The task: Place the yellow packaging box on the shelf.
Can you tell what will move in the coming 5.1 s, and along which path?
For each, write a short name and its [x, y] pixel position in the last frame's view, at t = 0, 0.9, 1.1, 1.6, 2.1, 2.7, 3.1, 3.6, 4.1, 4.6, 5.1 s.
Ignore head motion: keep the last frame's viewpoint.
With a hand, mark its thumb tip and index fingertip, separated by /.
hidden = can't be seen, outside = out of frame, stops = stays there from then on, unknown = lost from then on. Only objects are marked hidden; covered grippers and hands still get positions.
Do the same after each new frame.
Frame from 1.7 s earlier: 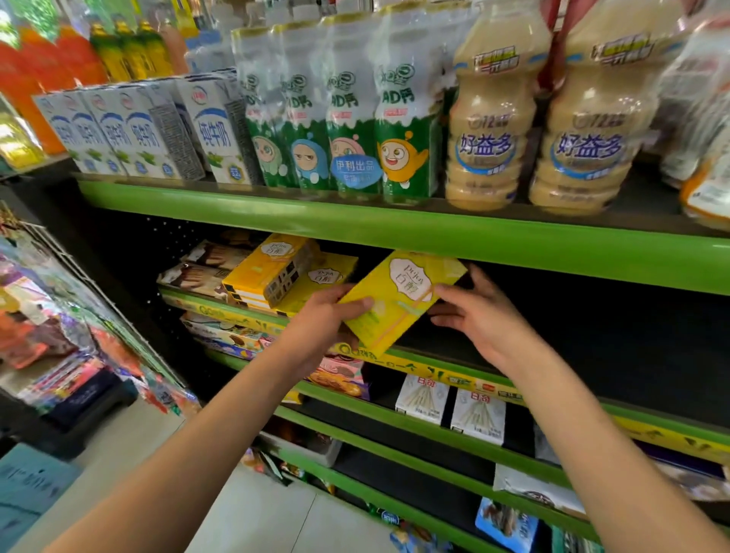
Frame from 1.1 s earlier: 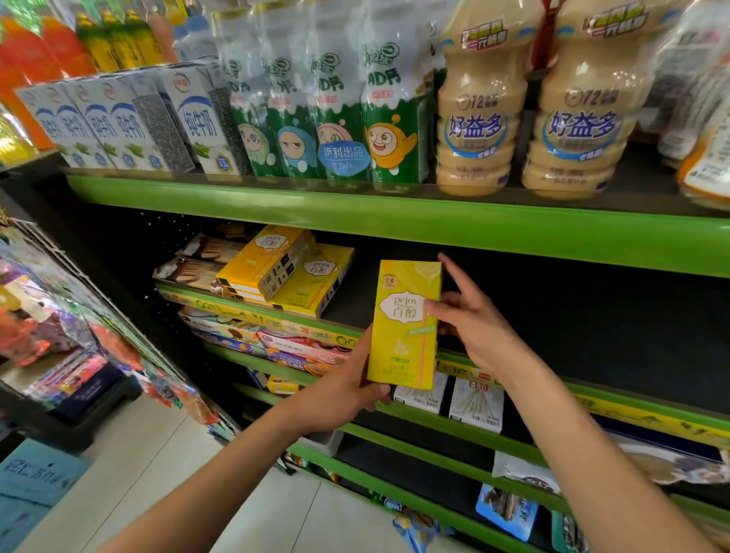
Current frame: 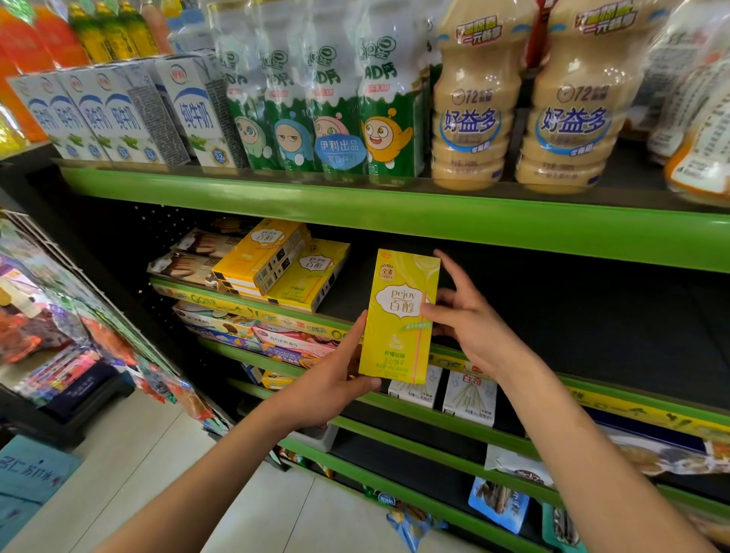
yellow-green Pejoy box: [400, 316] [401, 314] [400, 311] [333, 268] [316, 267] [318, 269] [316, 269] [315, 268] [284, 281] [284, 281] hidden
left hand: [380, 380]/[372, 306] [383, 376]/[378, 304] [380, 369]/[376, 299] [263, 284]/[266, 274] [237, 288]/[249, 248] [243, 275]/[253, 238] [244, 277]/[253, 239] [243, 281]/[246, 240] [214, 286]/[215, 261] outside outside
right hand: [418, 310]/[433, 252] [418, 313]/[435, 261] [416, 307]/[432, 280] [336, 258]/[367, 237] [309, 262]/[340, 253] [312, 260]/[344, 251] [310, 263]/[342, 252] [313, 262]/[341, 253] [288, 276]/[291, 260] [201, 532]/[196, 533] outside

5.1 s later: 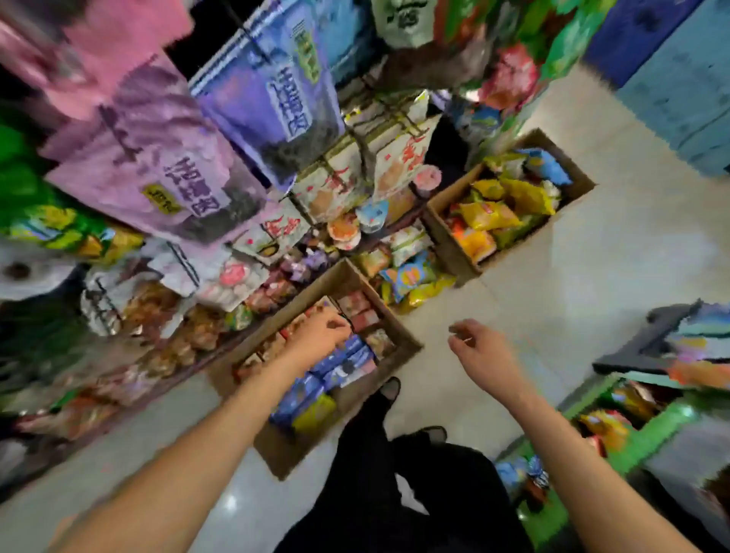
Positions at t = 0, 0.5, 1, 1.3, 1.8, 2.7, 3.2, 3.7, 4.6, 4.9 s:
yellow-green Pejoy box: [314, 413] [314, 413] [314, 413] [314, 411] [333, 374] [333, 395] [335, 391] [338, 394] [344, 326] [413, 288]
orange-yellow Pejoy box: hidden [319, 341] [319, 341] [317, 342] [341, 362] [343, 380] [342, 380] [346, 382] [353, 295] [447, 271]
pink Pejoy box: [359, 373] [359, 373] [359, 373] [359, 373] [359, 373] [363, 367] [359, 372] [358, 375] [379, 320] [455, 278]
left hand: [344, 339]/[348, 339] [313, 391]/[313, 391] [326, 407]/[315, 396] [320, 414]/[317, 400] [336, 384]/[332, 376] [339, 402]/[345, 382] [340, 399]/[339, 376] [344, 402]/[347, 378] [346, 325]/[353, 318] [419, 267]/[432, 273]
right hand: [450, 344]/[447, 336] [374, 360]/[375, 359] [342, 350]/[346, 339] [325, 343]/[335, 334] [359, 366]/[356, 352] [362, 375]/[362, 358] [356, 364]/[361, 357] [351, 368]/[357, 366] [378, 304]/[373, 305] [481, 250]/[461, 249]

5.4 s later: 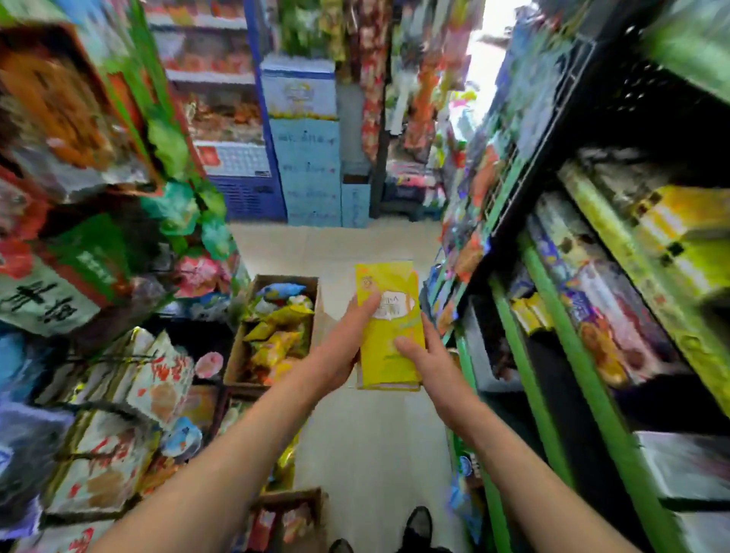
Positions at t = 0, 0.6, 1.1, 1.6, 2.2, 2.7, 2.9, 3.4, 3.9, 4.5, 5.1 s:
yellow-green Pejoy box: [389, 323] [649, 270] [655, 224] [656, 204] outside outside outside outside outside outside outside
orange-yellow Pejoy box: [389, 383] [603, 346] [649, 274] [666, 258] outside outside outside outside outside outside outside
pink Pejoy box: hidden hidden [673, 279] hidden hidden hidden hidden hidden hidden hidden outside
left hand: [383, 295]/[390, 299] [645, 268]/[610, 249] [636, 228]/[636, 234] [639, 218]/[654, 225] [699, 246]/[697, 256] outside/[700, 293] outside/[708, 300] [722, 251]/[718, 260] [713, 251]/[709, 271] outside [711, 310]/outside
right hand: [392, 340]/[401, 311] [645, 296]/[667, 259] [623, 265]/[702, 242] [618, 249]/[717, 267] outside outside outside outside outside outside outside

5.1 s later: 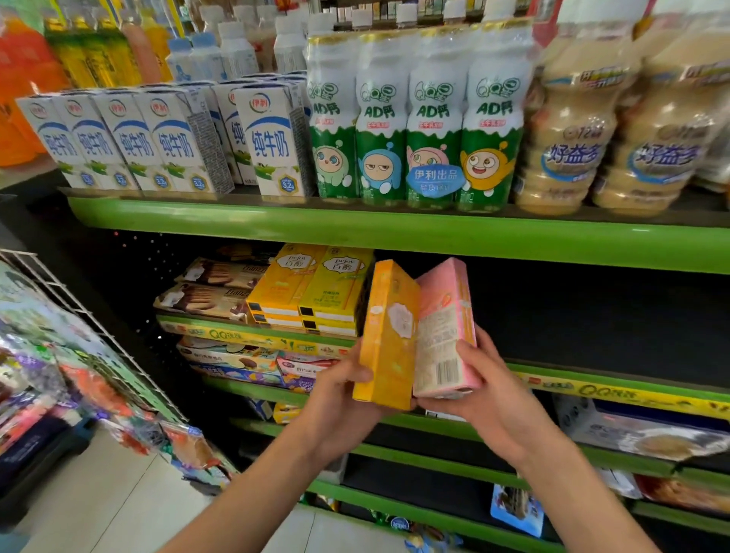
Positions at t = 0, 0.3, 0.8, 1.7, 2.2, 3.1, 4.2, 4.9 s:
orange-yellow Pejoy box: [388, 335] [398, 347] [401, 353] [381, 330] [384, 326] [380, 322] [262, 271] [287, 268]
pink Pejoy box: [444, 328] [463, 336] [454, 352] [453, 330] [455, 329] [450, 324] [393, 300] [391, 295]
left hand: [386, 379]/[405, 335] [381, 359]/[424, 351] [398, 368]/[423, 349] [382, 346]/[386, 330] [382, 343]/[387, 326] [380, 338]/[385, 322] [247, 266]/[253, 263] [268, 264]/[271, 253]
right hand: [452, 345]/[448, 318] [482, 351]/[451, 335] [458, 372]/[446, 364] [468, 329]/[465, 321] [469, 329]/[467, 320] [466, 323]/[462, 316] [392, 306]/[398, 295] [341, 327]/[338, 290]

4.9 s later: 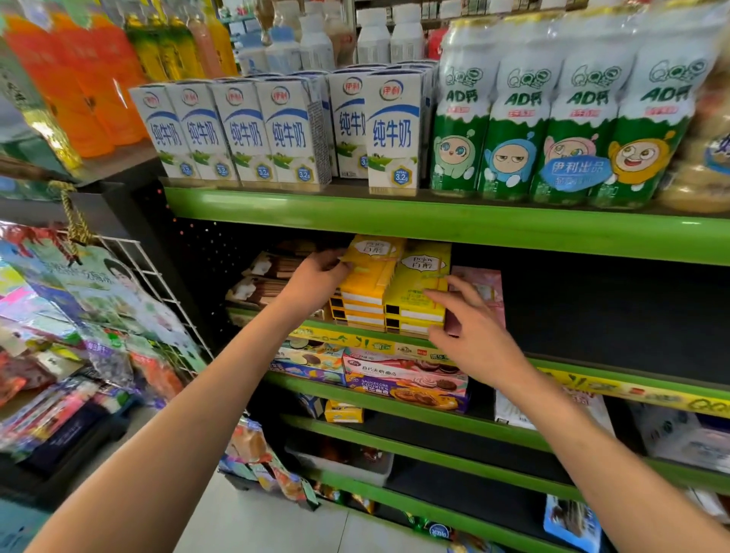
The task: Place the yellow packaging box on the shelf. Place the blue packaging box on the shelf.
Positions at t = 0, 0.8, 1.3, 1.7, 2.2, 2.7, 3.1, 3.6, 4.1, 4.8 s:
left hand: [349, 260]/[347, 249] [334, 267]/[339, 261] [333, 271]/[348, 271] [321, 288]/[331, 280] outside outside outside outside outside outside
right hand: [427, 327]/[422, 289] [422, 326]/[426, 292] [421, 327]/[426, 293] [428, 349]/[429, 320] [375, 507]/[363, 504] outside outside outside outside outside

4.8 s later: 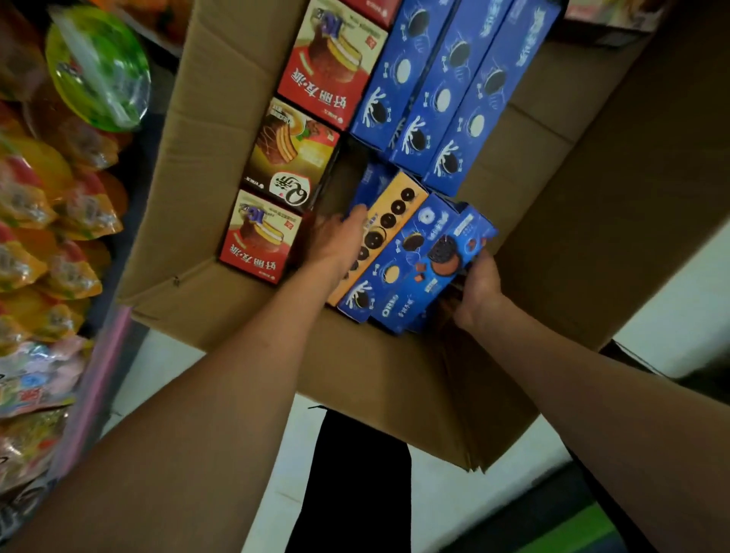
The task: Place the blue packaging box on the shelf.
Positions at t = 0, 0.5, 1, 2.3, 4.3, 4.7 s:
bunch of blue and tan Oreo boxes: [405, 258] [415, 265] [432, 283] hidden hidden hidden
left hand: [363, 202]/[347, 217] [367, 219]/[392, 244] [354, 205]/[411, 243] unknown
right hand: [469, 241]/[442, 248] [484, 229]/[445, 233] [571, 205]/[506, 221] unknown

